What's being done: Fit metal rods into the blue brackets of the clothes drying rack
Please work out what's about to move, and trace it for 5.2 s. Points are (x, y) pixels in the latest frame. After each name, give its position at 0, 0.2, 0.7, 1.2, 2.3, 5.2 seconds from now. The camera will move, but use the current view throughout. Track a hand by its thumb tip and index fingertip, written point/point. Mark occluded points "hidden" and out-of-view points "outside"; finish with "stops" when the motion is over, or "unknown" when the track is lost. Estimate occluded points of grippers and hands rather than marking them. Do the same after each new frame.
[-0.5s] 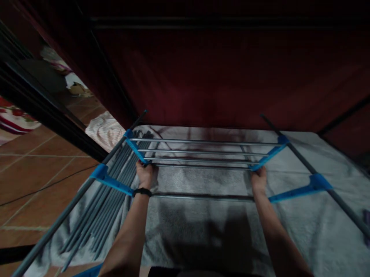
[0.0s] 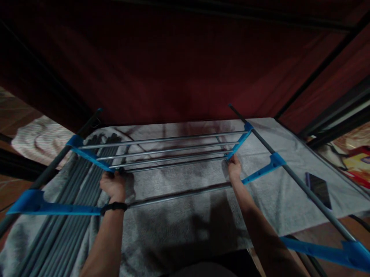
left hand: (118, 173)/(115, 175) (118, 172)/(117, 173) (149, 199)/(151, 193) (160, 199)/(163, 194) (163, 192)/(164, 190) outside/(10, 119)

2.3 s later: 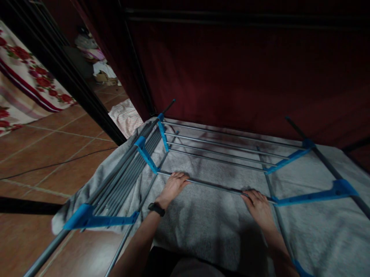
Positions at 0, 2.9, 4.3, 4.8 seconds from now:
grey metal rod: hidden (147, 57) (212, 199) (216, 200)
left hand: (189, 182)/(190, 181) (130, 92)/(130, 99) (192, 202)/(190, 200) (194, 200)/(195, 197)
right hand: (243, 198)/(242, 195) (241, 194)/(239, 193) (266, 201)/(261, 200) unknown

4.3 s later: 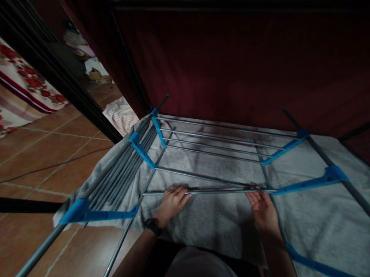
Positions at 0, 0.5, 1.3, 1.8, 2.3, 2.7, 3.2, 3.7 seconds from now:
grey metal rod: (209, 192) (213, 193) (207, 187) (208, 186) (213, 187) (215, 189) stops
left hand: (190, 195)/(188, 194) (192, 194)/(193, 190) (183, 183)/(186, 181) (184, 183)/(186, 181) (187, 184)/(188, 183) stops

